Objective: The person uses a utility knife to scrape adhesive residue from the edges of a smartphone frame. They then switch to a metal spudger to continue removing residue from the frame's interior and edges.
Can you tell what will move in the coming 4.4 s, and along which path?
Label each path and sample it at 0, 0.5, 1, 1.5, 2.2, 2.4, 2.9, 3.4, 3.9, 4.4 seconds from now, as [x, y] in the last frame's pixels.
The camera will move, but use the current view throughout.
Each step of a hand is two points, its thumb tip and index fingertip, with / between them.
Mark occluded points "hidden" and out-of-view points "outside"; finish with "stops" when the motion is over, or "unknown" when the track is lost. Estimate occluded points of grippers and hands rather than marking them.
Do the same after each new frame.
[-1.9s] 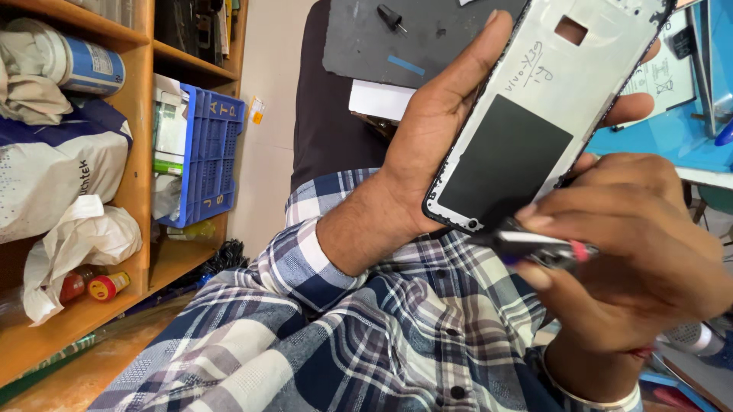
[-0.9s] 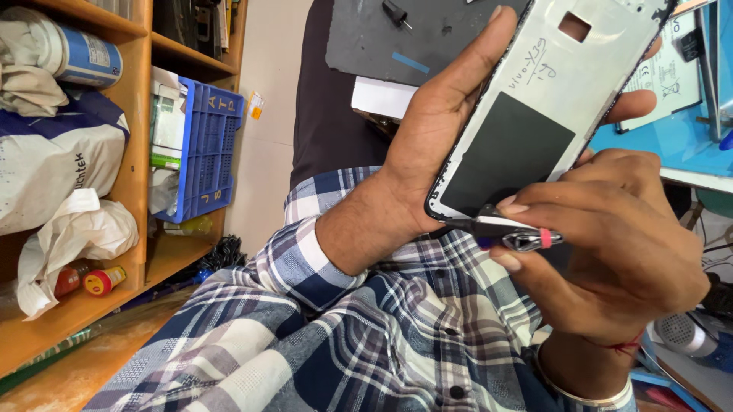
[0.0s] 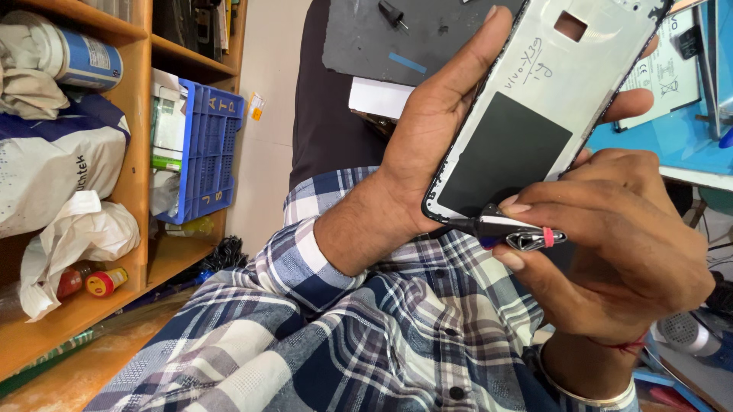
glue tube with black nozzle: [512, 231] [515, 232] [516, 234] [520, 236] [667, 252] [680, 256] [525, 241] [516, 232] [487, 224] [566, 232]
left hand: [488, 12]/[601, 23] [488, 9]/[603, 24] [484, 18]/[594, 28] [486, 11]/[587, 23] [484, 45]/[604, 36] [481, 38]/[606, 26] [483, 39]/[596, 33] [487, 22]/[596, 31] [486, 21]/[596, 23] [479, 31]/[592, 37]
right hand: [495, 246]/[530, 208] [500, 248]/[531, 208] [500, 248]/[531, 212] [512, 249]/[542, 215] [628, 267]/[622, 218] [631, 266]/[620, 218] [506, 241]/[538, 212] [498, 238]/[527, 209] [471, 238]/[503, 205] [536, 230]/[575, 196]

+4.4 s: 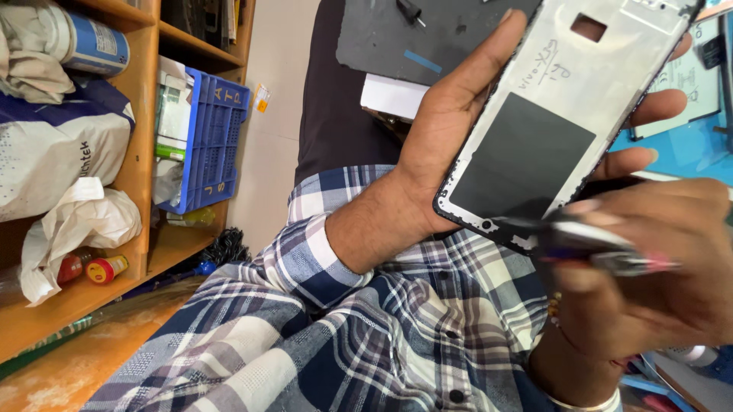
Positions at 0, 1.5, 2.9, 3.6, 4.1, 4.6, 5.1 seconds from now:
silver and black smartphone frame: [566, 101] [555, 242] [570, 146] [567, 149] stops
glue tube with black nozzle: [584, 243] [696, 22] [608, 118] [601, 118] [598, 121] [596, 122] [592, 125]
left hand: [503, 35]/[618, 45] [501, 108]/[629, 180] [427, 86]/[580, 54] [426, 85]/[580, 55] [429, 89]/[580, 54] [431, 85]/[584, 51] [429, 94]/[582, 57]
right hand: [554, 240]/[595, 207] outside/[689, 26] [577, 129]/[626, 130] [571, 123]/[608, 141] [571, 127]/[608, 142] [564, 134]/[617, 132] [560, 136]/[613, 130]

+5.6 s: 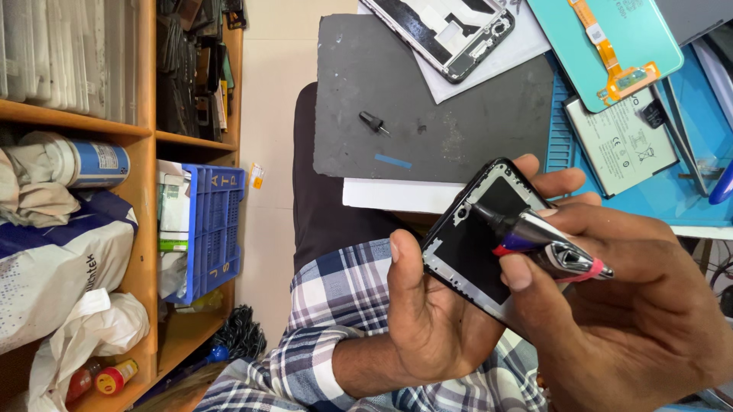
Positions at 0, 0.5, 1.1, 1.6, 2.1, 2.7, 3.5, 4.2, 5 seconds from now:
glue tube with black nozzle: [543, 241] [541, 246] [533, 252] [534, 251] [528, 255] [519, 261] [512, 265] [545, 241] [555, 234]
right hand: [515, 253]/[558, 247] [511, 259]/[554, 250] [508, 265]/[554, 249] [509, 264]/[554, 245] [504, 269]/[551, 253] [495, 280]/[545, 251] [490, 284]/[542, 261] [522, 251]/[566, 250] [533, 242]/[579, 254]

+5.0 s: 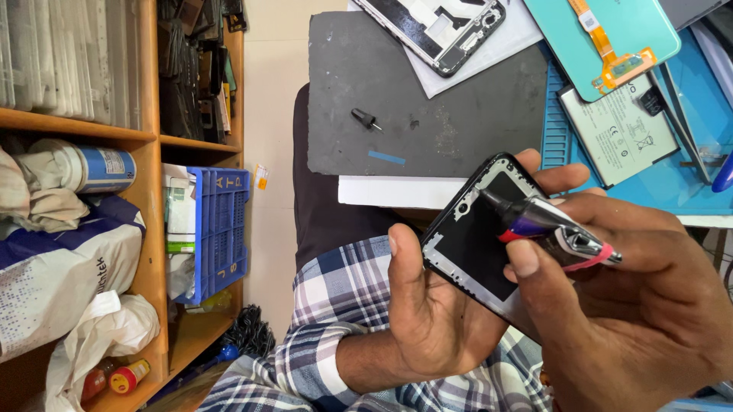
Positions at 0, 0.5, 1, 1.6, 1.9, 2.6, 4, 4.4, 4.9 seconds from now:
silver and black smartphone frame: [525, 267] [524, 265] [525, 268] [524, 268] [524, 267] [527, 264] [482, 209] [460, 191] [387, 157]
glue tube with black nozzle: [550, 227] [553, 223] [548, 229] [541, 233] [537, 237] [571, 285] outside outside [678, 114]
left hand: [389, 223]/[526, 164] [385, 222]/[524, 162] [386, 223]/[527, 164] [388, 223]/[525, 165] [387, 222]/[524, 168] [389, 203]/[535, 160] [353, 155]/[496, 115] [324, 153]/[458, 106] [251, 140]/[361, 64]
right hand: [528, 235]/[575, 247] [531, 231]/[573, 240] [524, 239]/[570, 246] [517, 250]/[558, 246] [515, 254]/[560, 241] [515, 274]/[556, 254] outside outside [686, 146]/[698, 108]

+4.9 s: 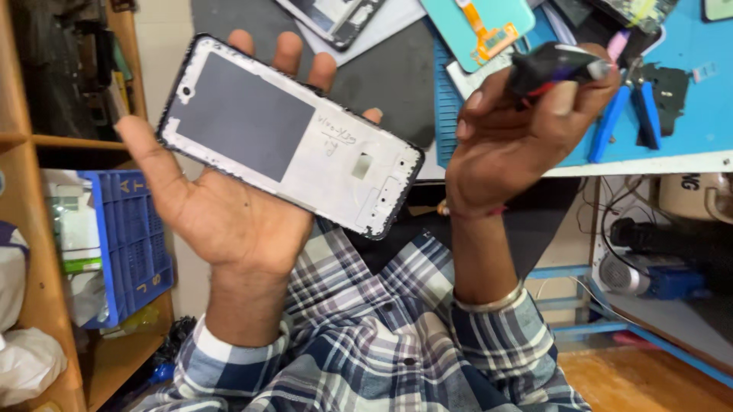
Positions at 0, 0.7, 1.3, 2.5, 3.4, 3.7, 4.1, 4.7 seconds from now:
silver and black smartphone frame: [291, 135] [286, 133] [289, 134] [268, 128] [313, 136] [360, 146] [375, 154] [401, 153]
glue tube with black nozzle: [550, 69] [527, 76] [507, 68] [409, 90] stops
long metal tweezers: [561, 86] [561, 86] [561, 86] [561, 86] [561, 86] [592, 95] [641, 108] [706, 263]
left hand: [124, 127]/[242, 34] [113, 124]/[227, 33] [116, 129]/[234, 38] [124, 101]/[235, 29] [166, 96]/[293, 43] [208, 90]/[346, 46] [219, 99]/[363, 43] [247, 100]/[396, 53]
right hand: [557, 97]/[565, 62] [534, 93]/[544, 59] [512, 79]/[512, 80] [684, 121]/[706, 108] [683, 100]/[699, 85] [546, 104]/[563, 95] [638, 110]/[659, 108] outside

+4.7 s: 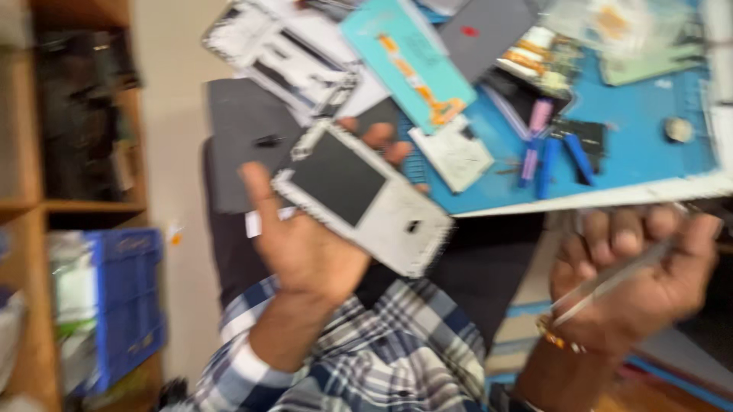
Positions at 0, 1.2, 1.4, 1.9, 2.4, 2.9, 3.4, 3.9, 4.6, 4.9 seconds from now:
silver and black smartphone frame: [362, 198] [363, 224] [366, 229] [376, 233] [374, 232] [374, 232] [373, 226] [374, 221] [350, 206] [336, 196]
long metal tweezers: [619, 275] [489, 256] [491, 245] [501, 219] [503, 235] [502, 246] [503, 259] [507, 263] [551, 247] [530, 265]
left hand: [239, 164]/[352, 125] [272, 184]/[378, 149] [280, 184]/[387, 154] [302, 191]/[398, 167] [300, 189]/[397, 164] [301, 191]/[399, 165] [300, 187]/[399, 160] [299, 181]/[398, 154] [253, 170]/[370, 139] [223, 162]/[346, 140]
right hand: [703, 230]/[660, 242] [444, 211]/[455, 199] [442, 197]/[456, 184] [443, 178]/[464, 170] [445, 192]/[462, 190] [446, 207]/[461, 207] [447, 223]/[458, 222] [448, 231]/[458, 227] [511, 225]/[520, 223] [487, 227]/[503, 226]

